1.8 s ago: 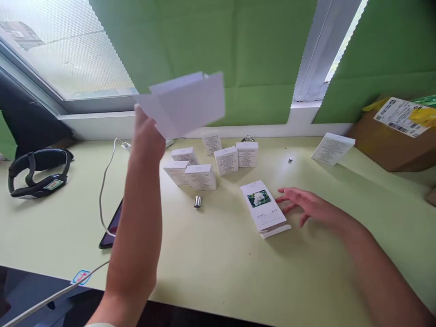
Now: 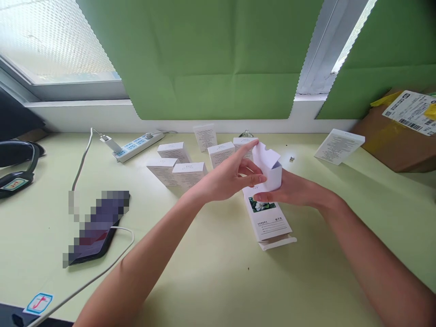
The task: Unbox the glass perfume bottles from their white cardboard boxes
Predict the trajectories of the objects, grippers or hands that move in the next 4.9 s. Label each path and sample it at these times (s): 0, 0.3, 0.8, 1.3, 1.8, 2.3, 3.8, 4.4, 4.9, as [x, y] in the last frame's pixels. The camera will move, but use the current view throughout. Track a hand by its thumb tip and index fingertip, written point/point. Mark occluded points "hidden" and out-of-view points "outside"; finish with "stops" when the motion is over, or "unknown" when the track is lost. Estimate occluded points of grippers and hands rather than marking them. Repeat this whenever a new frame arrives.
plain white inner cardboard box: [267, 169] [305, 164] [312, 193] [312, 195] [309, 194] [314, 184] [323, 203] stops
white perfume box with flower picture: [268, 217] [268, 217] [268, 217] [268, 217] [268, 217] [268, 214] [269, 188] [272, 187] [271, 191]
left hand: [267, 178]/[259, 141] [259, 184]/[256, 168] [232, 157]/[233, 137] [239, 148]/[236, 141] [252, 145]/[250, 130] [273, 249]/[292, 218] [276, 212]/[278, 171] [286, 217]/[286, 167] [289, 221]/[288, 166]
right hand: [256, 198]/[246, 159] [303, 181]/[294, 162] [315, 189]/[303, 167] [312, 170]/[307, 163] [305, 208]/[287, 177] [304, 185]/[297, 156] [290, 189]/[267, 166] [291, 187]/[268, 168] [286, 190]/[267, 170]

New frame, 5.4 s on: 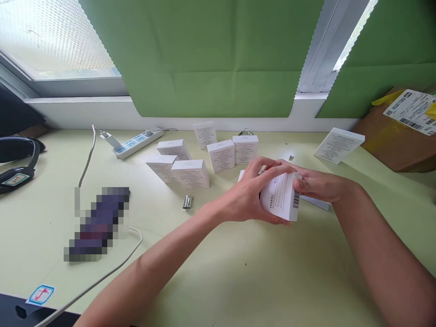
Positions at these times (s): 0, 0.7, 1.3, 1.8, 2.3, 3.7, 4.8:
plain white inner cardboard box: [316, 202] [316, 202] [308, 182] [323, 179] [319, 168] hidden [278, 160]
white perfume box with flower picture: [274, 193] [262, 218] [262, 219] [257, 196] [256, 193] [263, 184] [263, 191]
left hand: [294, 228]/[296, 171] [260, 250]/[288, 217] [251, 204]/[246, 192] [248, 180]/[254, 175] [266, 199]/[261, 194] [258, 182]/[265, 167] [259, 185]/[274, 176]

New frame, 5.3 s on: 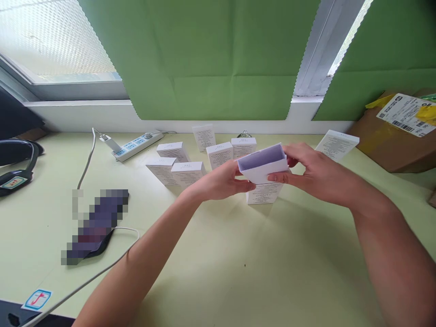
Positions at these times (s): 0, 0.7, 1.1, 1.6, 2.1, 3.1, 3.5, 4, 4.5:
plain white inner cardboard box: [264, 166] [274, 168] [274, 169] [273, 172] [268, 174] [267, 171] [268, 175] [264, 172] [262, 167]
left hand: [257, 186]/[269, 176] [265, 182]/[276, 162] [261, 159]/[274, 162] [268, 177]/[272, 170] [261, 179]/[267, 170] [265, 175]/[265, 167] [267, 180]/[269, 172] [258, 166]/[263, 170] [257, 158]/[261, 163]
right hand: [272, 176]/[272, 169] [278, 180]/[275, 169] [290, 162]/[281, 168] [280, 173]/[276, 160] [271, 179]/[266, 168] [273, 178]/[264, 170] [274, 185]/[266, 171] [276, 204]/[262, 175] [269, 204]/[264, 198]

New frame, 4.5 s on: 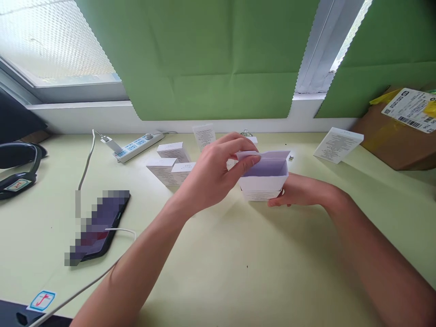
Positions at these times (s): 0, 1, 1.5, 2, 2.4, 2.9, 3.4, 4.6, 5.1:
plain white inner cardboard box: [264, 166] [274, 200] [265, 176] [271, 180] [265, 193] [266, 204] [262, 194] [271, 182] [269, 184]
white perfume box with flower picture: [262, 186] [272, 205] [260, 198] [265, 197] [262, 202] [265, 212] [262, 201] [267, 205] [266, 197]
left hand: [258, 157]/[262, 163] [247, 188]/[263, 188] [248, 164]/[247, 166] [253, 170]/[253, 173] [246, 184]/[263, 175] [241, 194]/[263, 193] [242, 193]/[257, 191] [252, 175]/[255, 184] [267, 167]/[267, 179]
right hand: [271, 204]/[266, 197] [293, 231]/[259, 174] [275, 204]/[262, 191] [277, 200]/[260, 164] [281, 204]/[260, 165] [287, 214]/[254, 174] [275, 187]/[273, 193] [286, 171]/[273, 176] [287, 184]/[267, 187]

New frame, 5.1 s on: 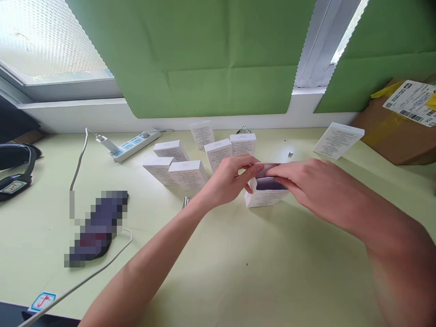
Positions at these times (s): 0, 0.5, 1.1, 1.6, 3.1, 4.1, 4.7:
plain white inner cardboard box: [268, 183] [265, 183] [266, 173] [262, 179] hidden hidden hidden
white perfume box with flower picture: [264, 195] [264, 197] [265, 187] [260, 195] [253, 207] stops
closed white perfume box with printed text: [243, 144] [243, 144] [243, 144] [243, 144] [243, 144] [219, 132] [217, 132]
left hand: [265, 166]/[265, 178] [262, 166]/[265, 176] [258, 163]/[264, 167] [250, 177]/[260, 175] [241, 140]/[242, 132] [219, 133]/[217, 125] [253, 135]/[239, 114]

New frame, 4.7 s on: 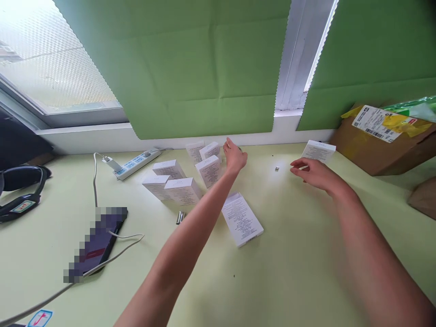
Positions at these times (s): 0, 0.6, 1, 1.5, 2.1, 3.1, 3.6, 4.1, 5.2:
round glass perfume bottle: [239, 152] [243, 155] [254, 178] [252, 180] [252, 180] [254, 184] [255, 191] stops
small silver spray cap: [277, 169] [277, 169] [277, 169] [277, 169] [279, 174] [269, 177] [260, 175] [258, 178] [259, 180]
left hand: [242, 153]/[230, 135] [243, 157]/[234, 145] [253, 181]/[247, 164] [190, 220]/[190, 208] [245, 183]/[249, 164] [251, 189]/[252, 184] [252, 196]/[254, 187] [250, 191]/[252, 182] [260, 179]/[253, 191]
right hand: [290, 169]/[291, 167] [285, 169]/[284, 167] [257, 185]/[256, 170] [280, 170]/[277, 163] [282, 177]/[278, 171] [267, 177]/[269, 170] [260, 175]/[258, 174] [260, 178]/[260, 177] [258, 178]/[255, 173]

